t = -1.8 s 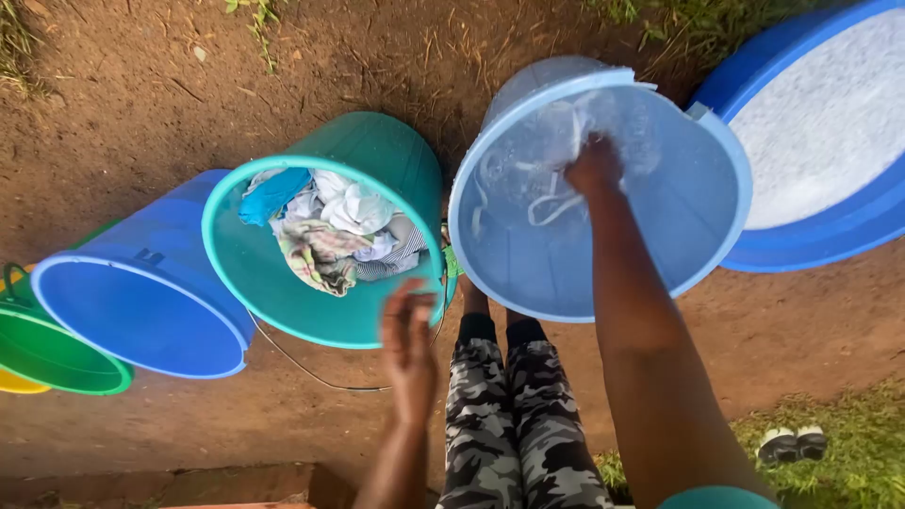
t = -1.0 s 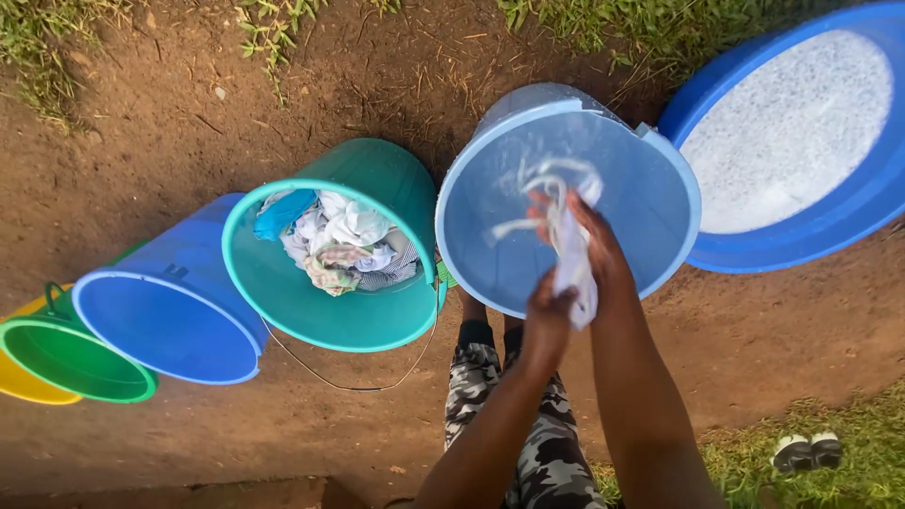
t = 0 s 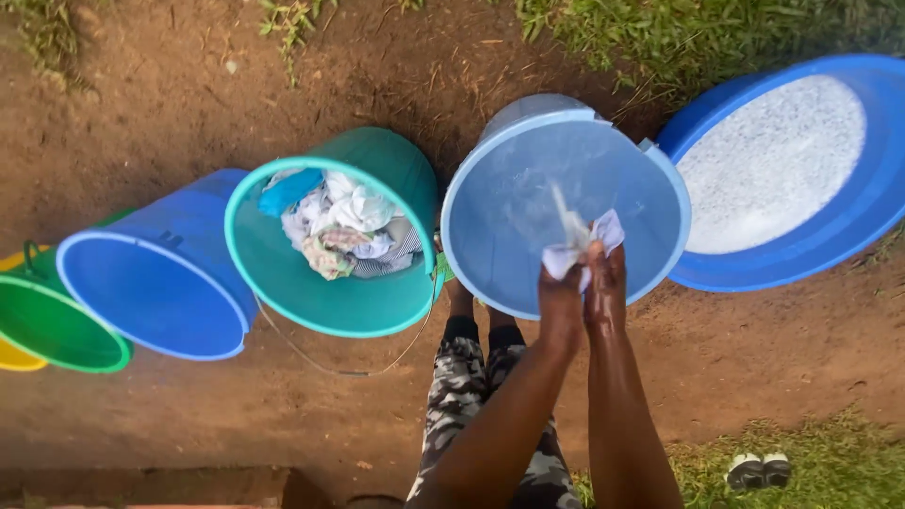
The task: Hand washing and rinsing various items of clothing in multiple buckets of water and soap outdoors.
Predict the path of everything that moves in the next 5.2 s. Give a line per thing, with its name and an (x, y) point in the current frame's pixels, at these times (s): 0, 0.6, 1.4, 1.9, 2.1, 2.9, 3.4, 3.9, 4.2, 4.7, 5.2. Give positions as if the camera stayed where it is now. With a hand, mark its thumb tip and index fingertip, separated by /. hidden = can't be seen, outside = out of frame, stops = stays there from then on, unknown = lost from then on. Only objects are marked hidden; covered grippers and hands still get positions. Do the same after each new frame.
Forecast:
white cloth with long ties: (583, 246) (523, 315) hidden hidden hidden hidden hidden hidden hidden hidden hidden
floral patterned cloth: (330, 253) (330, 253) hidden hidden hidden (234, 301) (388, 211) (262, 227) (252, 249) (209, 252) (209, 252)
plain white cloth: hidden hidden hidden hidden hidden hidden hidden hidden (361, 191) (368, 216) (388, 252)
left hand: (583, 255)/(570, 245) (499, 278)/(509, 278) (405, 234)/(401, 220) (401, 233)/(390, 217) (364, 255)/(357, 247) (299, 304)/(295, 293) (429, 206)/(412, 184) (353, 254)/(340, 238) (389, 273)/(374, 242) (366, 222)/(376, 215) (336, 265)/(342, 270)
right hand: (596, 246)/(603, 225) (518, 280)/(513, 285) (420, 226)/(420, 196) (411, 218)/(404, 188) (413, 236)/(399, 213) (435, 251)/(426, 233) (446, 192)/(467, 162) (388, 264)/(388, 263) (375, 215)/(374, 198) (361, 232)/(384, 218) (407, 233)/(422, 208)

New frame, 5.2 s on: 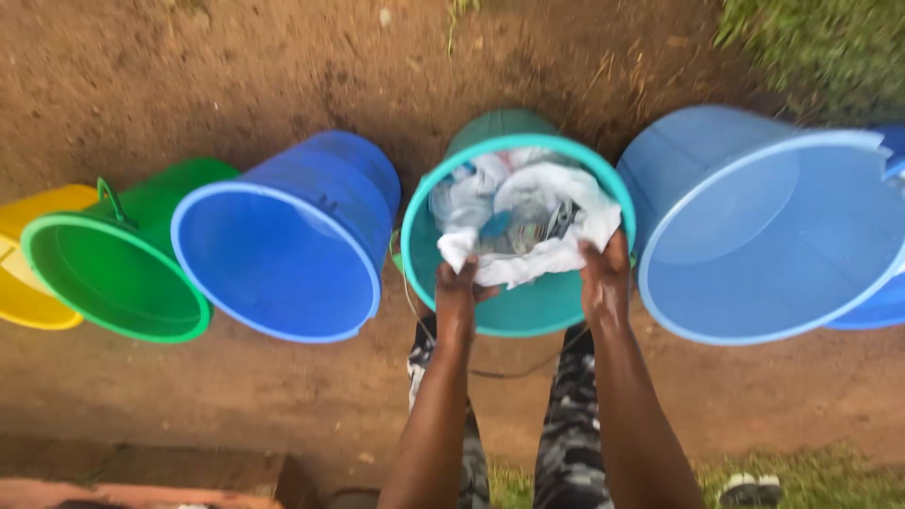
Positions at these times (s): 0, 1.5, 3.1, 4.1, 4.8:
plain white cloth: (544, 254) (511, 231) (516, 267) (520, 211) (558, 428)
left hand: (471, 258)/(469, 264) (442, 234)/(444, 241) (434, 256)/(463, 238) (473, 202)/(484, 191) (539, 279)/(541, 278)
right hand: (582, 239)/(591, 216) (582, 245)/(585, 259) (566, 246)/(551, 233) (534, 193)/(543, 182) (605, 422)/(569, 382)

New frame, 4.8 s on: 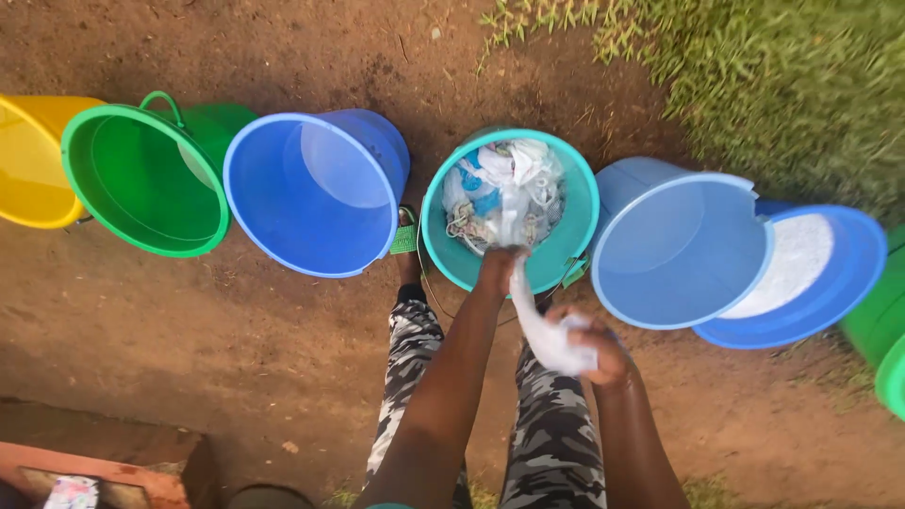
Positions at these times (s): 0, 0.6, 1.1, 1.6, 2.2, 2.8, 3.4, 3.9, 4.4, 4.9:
plain white cloth: (540, 325) (522, 250) (558, 352) (538, 288) (402, 260) (365, 178) stops
white and turquoise garment: (478, 189) (478, 189) (478, 189) (478, 189) (478, 189) (478, 182) (497, 220) (498, 167) (488, 251) (530, 239)
left hand: (525, 248)/(524, 250) (496, 264)/(518, 275) (526, 336)/(592, 324) (553, 317)/(555, 297) (415, 290)/(391, 266) (361, 231)/(385, 213) (461, 230)/(456, 227) (472, 195)/(457, 185) (481, 216)/(503, 224) (546, 276)/(539, 240)
right hand: (574, 318)/(549, 301) (520, 240)/(527, 232) (551, 287)/(545, 252) (529, 246)/(539, 238) (416, 255)/(436, 228) (485, 187)/(495, 161) (530, 196)/(536, 200) (499, 197)/(513, 178) (486, 276)/(491, 263) (525, 236)/(521, 200)

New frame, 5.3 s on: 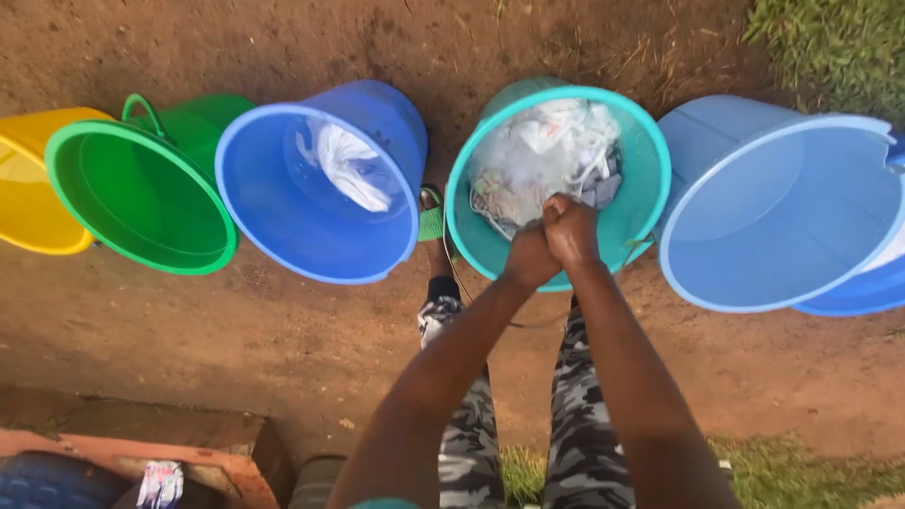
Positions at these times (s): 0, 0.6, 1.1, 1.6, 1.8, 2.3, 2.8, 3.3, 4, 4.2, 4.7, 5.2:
white and turquoise garment: (552, 223) (347, 161) stops
small white sock-like cloth: hidden (565, 144) (631, 206) (543, 293) (575, 187) (557, 191) (543, 219) (545, 162) (567, 230) (577, 219) (619, 298) (568, 236)
left hand: (569, 255)/(559, 238) (473, 251)/(457, 230) (475, 225)/(482, 223) (515, 235)/(522, 228) (512, 207)/(507, 201) (523, 190)/(518, 180) (533, 229)/(539, 229) (529, 188)/(524, 182) (537, 245)/(546, 238) (547, 237)/(562, 230) (570, 316)/(615, 298) (579, 266)/(570, 264)
right hand: (546, 213)/(544, 212) (565, 167)/(577, 147) (646, 227)/(640, 222) (543, 353)/(535, 337) (594, 213)/(599, 201) (565, 180)/(561, 175) (525, 240)/(528, 233) (559, 163)/(554, 154) (575, 185)/(557, 188) (565, 234)/(576, 205) (631, 303)/(579, 219) (556, 217)/(552, 221)

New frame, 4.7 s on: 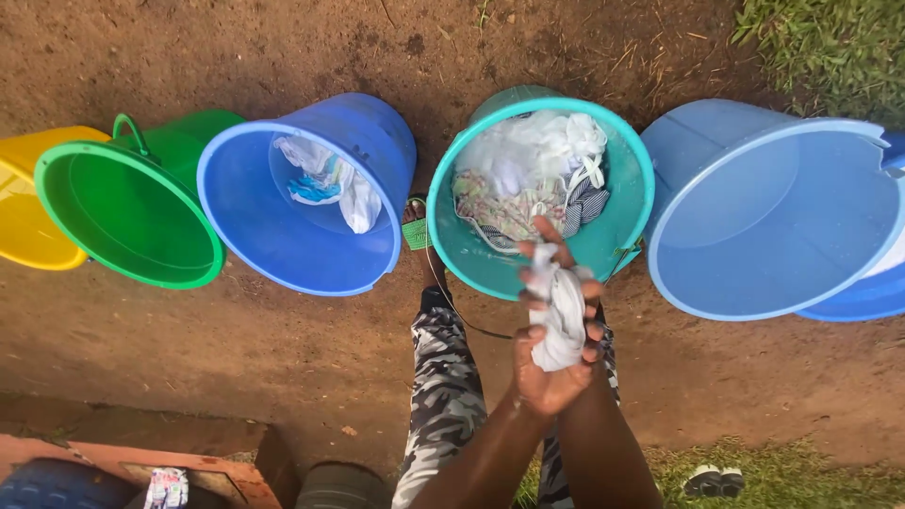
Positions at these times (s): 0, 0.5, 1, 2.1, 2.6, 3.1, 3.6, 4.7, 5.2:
small white sock-like cloth: (557, 311) (534, 238) (322, 171) (322, 171) (322, 171) (322, 171) (322, 171) hidden hidden
small white sock-like cloth: hidden hidden (584, 158) (539, 153) (553, 260) (566, 263) (587, 282) (307, 160) (307, 160)
pale lavender-white garment: hidden hidden (538, 160) (538, 160) (538, 160) (538, 160) (538, 160) (536, 228) (568, 219)
left hand: (534, 322)/(580, 301) (555, 265)/(546, 265) (384, 269)/(354, 258) (524, 174)/(506, 155) (528, 255)/(540, 240) (586, 289)/(579, 259) (601, 313)/(611, 305) (520, 249)/(530, 246) (545, 284)/(550, 276)
right hand: (588, 308)/(537, 221) (527, 218)/(524, 221) (553, 162)/(564, 144) (558, 169)/(565, 163) (583, 197)/(559, 190) (568, 256)/(568, 212) (574, 251)/(562, 238) (547, 261)/(547, 251) (547, 236)/(558, 196)

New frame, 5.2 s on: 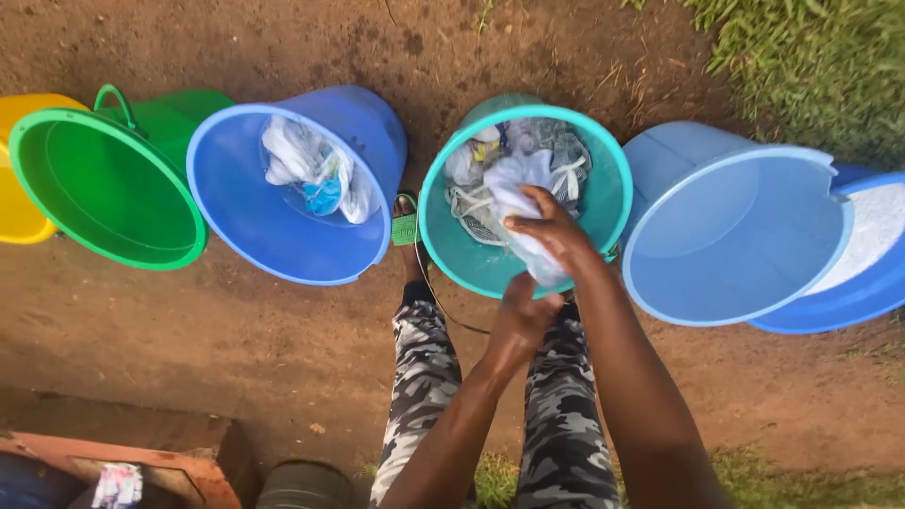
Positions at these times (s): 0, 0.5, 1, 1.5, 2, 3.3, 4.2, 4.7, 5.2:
pale lavender-white garment: (526, 212) (492, 228) (502, 187) (514, 184) (526, 273) (538, 303) (482, 344) (317, 276) (316, 143)
left hand: (508, 277)/(513, 270) (472, 222)/(459, 223) (488, 171)/(474, 165) (491, 207)/(481, 188) (533, 276)/(562, 265) (536, 301)/(531, 269) (544, 317)/(535, 288) (348, 280)/(331, 246) (330, 168)/(314, 141)
right hand: (509, 230)/(521, 195) (516, 209)/(531, 202) (508, 195)/(534, 180) (539, 203)/(546, 196) (553, 330)/(569, 299) (505, 294)/(546, 262) (494, 275)/(517, 262) (402, 303)/(401, 285) (539, 162)/(538, 157)

